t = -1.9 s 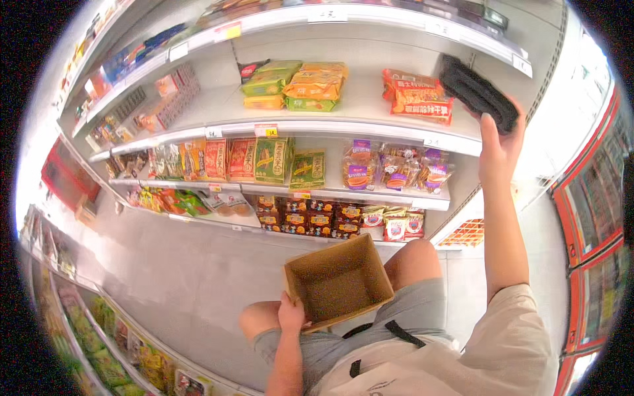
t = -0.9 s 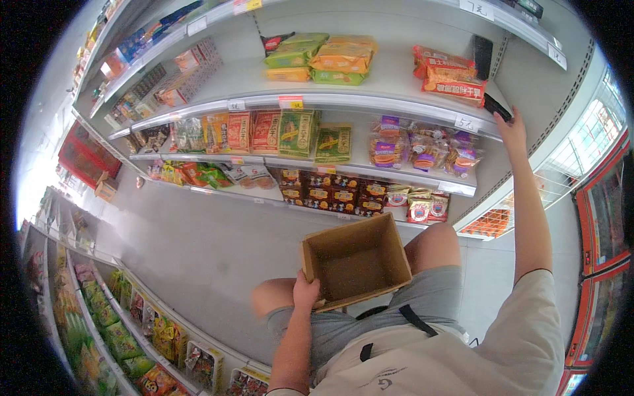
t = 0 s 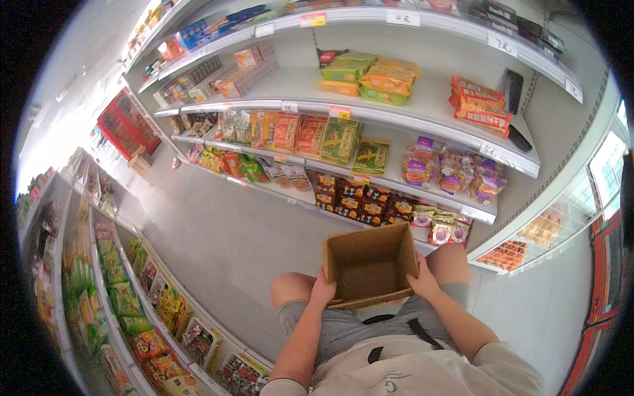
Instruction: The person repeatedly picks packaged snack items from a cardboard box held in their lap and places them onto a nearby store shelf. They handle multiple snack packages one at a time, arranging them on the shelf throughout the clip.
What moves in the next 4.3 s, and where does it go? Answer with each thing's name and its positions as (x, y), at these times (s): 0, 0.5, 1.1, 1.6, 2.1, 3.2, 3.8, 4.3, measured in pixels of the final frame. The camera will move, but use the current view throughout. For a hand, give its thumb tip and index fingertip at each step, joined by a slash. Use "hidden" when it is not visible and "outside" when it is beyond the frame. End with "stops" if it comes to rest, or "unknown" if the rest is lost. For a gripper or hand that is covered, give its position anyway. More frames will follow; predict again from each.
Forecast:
open cardboard box: (369, 265) (359, 254) (357, 244) (340, 255) (324, 238) (315, 235) stops
green sunflower seed packet: (371, 155) (371, 155) (371, 155) (371, 155) (371, 155) (382, 153) (331, 213) (319, 242)
left hand: (334, 282)/(324, 265) (326, 276)/(314, 258) (321, 252)/(312, 235) (307, 263)/(300, 254) (298, 261)/(291, 250) (268, 262)/(266, 260) (275, 270)/(275, 264) (267, 268)/(269, 261)
right hand: (408, 275)/(417, 252) (396, 257)/(403, 245) (392, 252)/(403, 246) (378, 250)/(382, 232) (343, 250)/(351, 237) (385, 150)/(393, 154) (343, 207)/(346, 194) (327, 239)/(328, 238)

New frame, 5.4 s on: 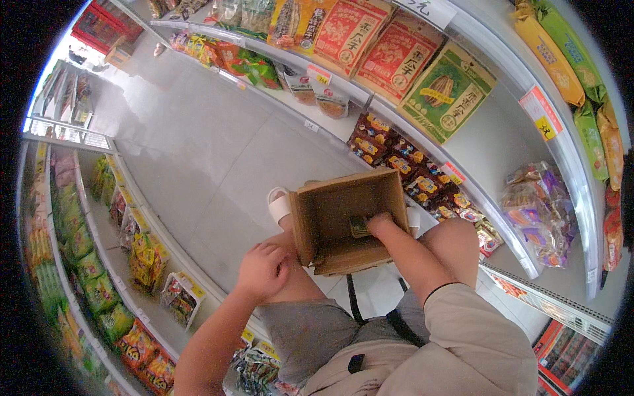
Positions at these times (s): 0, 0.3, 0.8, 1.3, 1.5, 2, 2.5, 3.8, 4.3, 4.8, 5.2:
green sunflower seed packet: (360, 227) (363, 230) (372, 236) stops
green sunflower seed packet: (448, 93) (448, 93) (448, 93) (435, 96) (434, 95) (448, 105) (441, 124) (359, 225) (368, 229) stops
green sunflower seed packet: hidden hidden hidden hidden hidden (465, 98) (465, 98) (465, 98) (465, 98) (442, 104) (457, 106)
left hand: (283, 264)/(284, 256) (287, 257)/(287, 251) (287, 254)/(286, 248) (288, 252)/(285, 247) (286, 252)/(283, 247) (288, 249)/(284, 245) (289, 249)/(288, 243) (281, 256)/(281, 247) (294, 274)/(293, 260) (292, 286)/(297, 271) (293, 281)/(294, 270)
right hand: (373, 229)/(373, 227) (363, 227)/(359, 221) (443, 129)/(447, 118) (457, 101)/(458, 107) (454, 103)/(457, 106) (471, 109)/(474, 109) (485, 118)/(477, 117) (368, 228)/(370, 225) (372, 204)/(368, 193) (460, 98)/(465, 103) (467, 107)/(470, 102)

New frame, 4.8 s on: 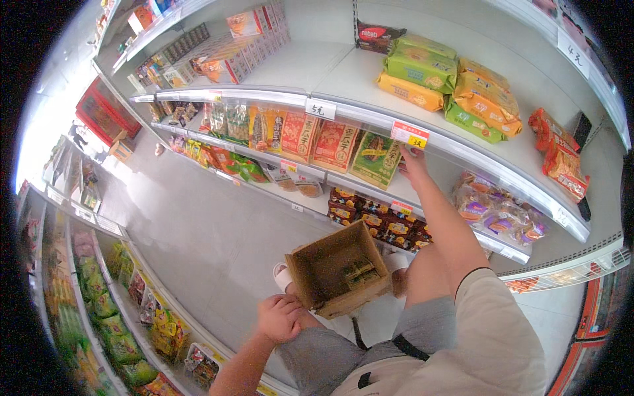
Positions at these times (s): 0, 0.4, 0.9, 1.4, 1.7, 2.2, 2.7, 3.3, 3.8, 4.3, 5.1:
green sunflower seed packet: (376, 158) (389, 155) (383, 212) (323, 263) (333, 267) (351, 266) (356, 266) stops
green sunflower seed packet: hidden (371, 139) (371, 139) (371, 139) (371, 139) (371, 139) (371, 139) (371, 139) (371, 139) (381, 143) (400, 211)
right hand: (400, 146)/(409, 148) (407, 151)/(411, 146) (407, 190)/(412, 183) (347, 259)/(345, 256) (355, 263)/(352, 261) (365, 264)/(362, 264) (366, 265)/(364, 262) (348, 274)/(342, 270) (397, 154)/(402, 145) (405, 121)/(409, 121) (431, 168)/(424, 169)

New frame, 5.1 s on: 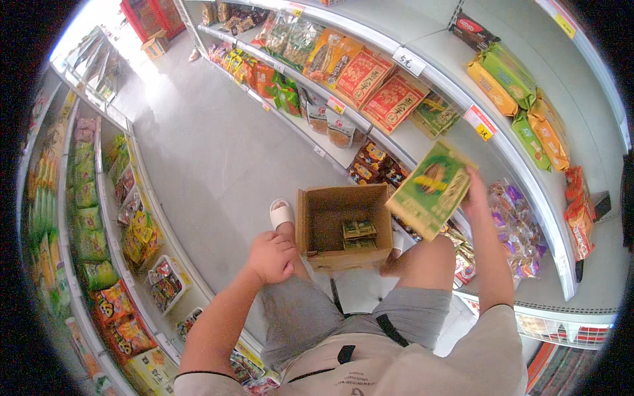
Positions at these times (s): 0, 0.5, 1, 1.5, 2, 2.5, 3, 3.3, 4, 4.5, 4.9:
green sunflower seed packet: (432, 189) (340, 211) (354, 224) (353, 220) (357, 215) (357, 215) (357, 215) (357, 215) hidden hidden hidden
green sunflower seed packet: (436, 114) (436, 114) (436, 114) (436, 114) (436, 114) (435, 118) (442, 124) (454, 141) (353, 198) (355, 219) (352, 223)
left hand: (291, 263)/(293, 253) (292, 263)/(296, 253) (285, 266)/(289, 255) (290, 264)/(295, 251) (293, 263)/(297, 251) (290, 265)/(295, 251) (289, 264)/(295, 250) (295, 261)/(297, 251) (298, 262)/(296, 254) (284, 267)/(291, 252) (278, 269)/(285, 255)
right hand: (466, 164)/(459, 163) (354, 216)/(354, 213) (364, 228)/(364, 227) (359, 228)/(356, 225) (447, 126)/(458, 119) (459, 110)/(468, 111) (471, 116)/(477, 117) (486, 137)/(485, 136) (364, 206)/(366, 195) (369, 230)/(368, 228) (357, 229)/(353, 222)

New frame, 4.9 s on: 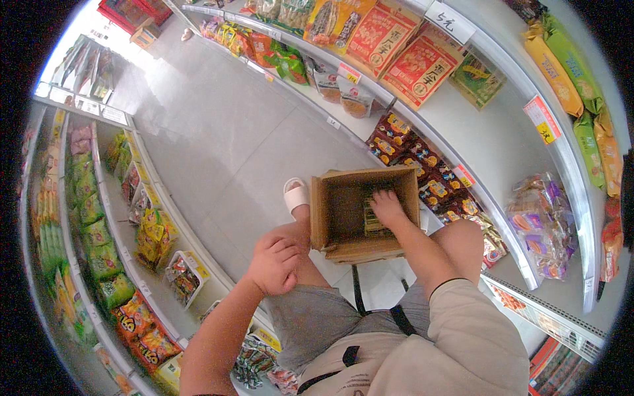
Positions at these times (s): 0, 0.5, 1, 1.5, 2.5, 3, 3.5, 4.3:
green sunflower seed packet: (477, 80) (477, 80) (477, 80) (475, 86) (359, 213) (343, 214) (347, 235) (347, 227)
left hand: (294, 273)/(300, 257) (305, 267)/(312, 253) (303, 268)/(308, 254) (297, 269)/(302, 254) (307, 266)/(305, 257) (298, 269)/(302, 255) (295, 273)/(300, 256) (305, 262)/(306, 253)
right hand: (380, 209)/(375, 201) (401, 170)/(398, 159) (500, 94)/(509, 92) (492, 79)/(503, 81) (380, 195)/(385, 180) (356, 216)/(361, 212) (369, 237)/(364, 233) (396, 208)/(390, 199)

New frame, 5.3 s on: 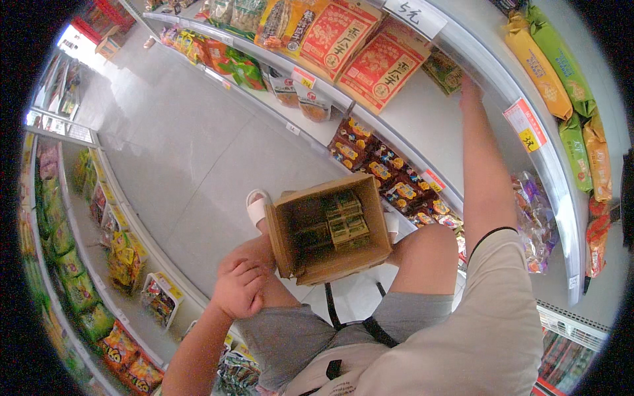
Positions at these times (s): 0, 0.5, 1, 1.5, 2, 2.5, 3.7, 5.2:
green sunflower seed packet: (444, 71) (457, 123) (323, 232) (312, 237) (306, 237) (307, 233) (305, 238) (322, 204)
left hand: (258, 295)/(264, 278) (264, 293)/(267, 278) (267, 288)/(270, 276) (264, 292)/(269, 278) (261, 296)/(265, 281) (259, 299)/(263, 282) (262, 297)/(266, 281) (270, 287)/(270, 276)
right hand: (463, 62)/(473, 63) (476, 121)/(468, 116) (335, 226)/(337, 211) (320, 234)/(323, 217) (321, 229)/(322, 224) (320, 234)/(319, 228) (318, 250)/(320, 247) (373, 198)/(359, 191)

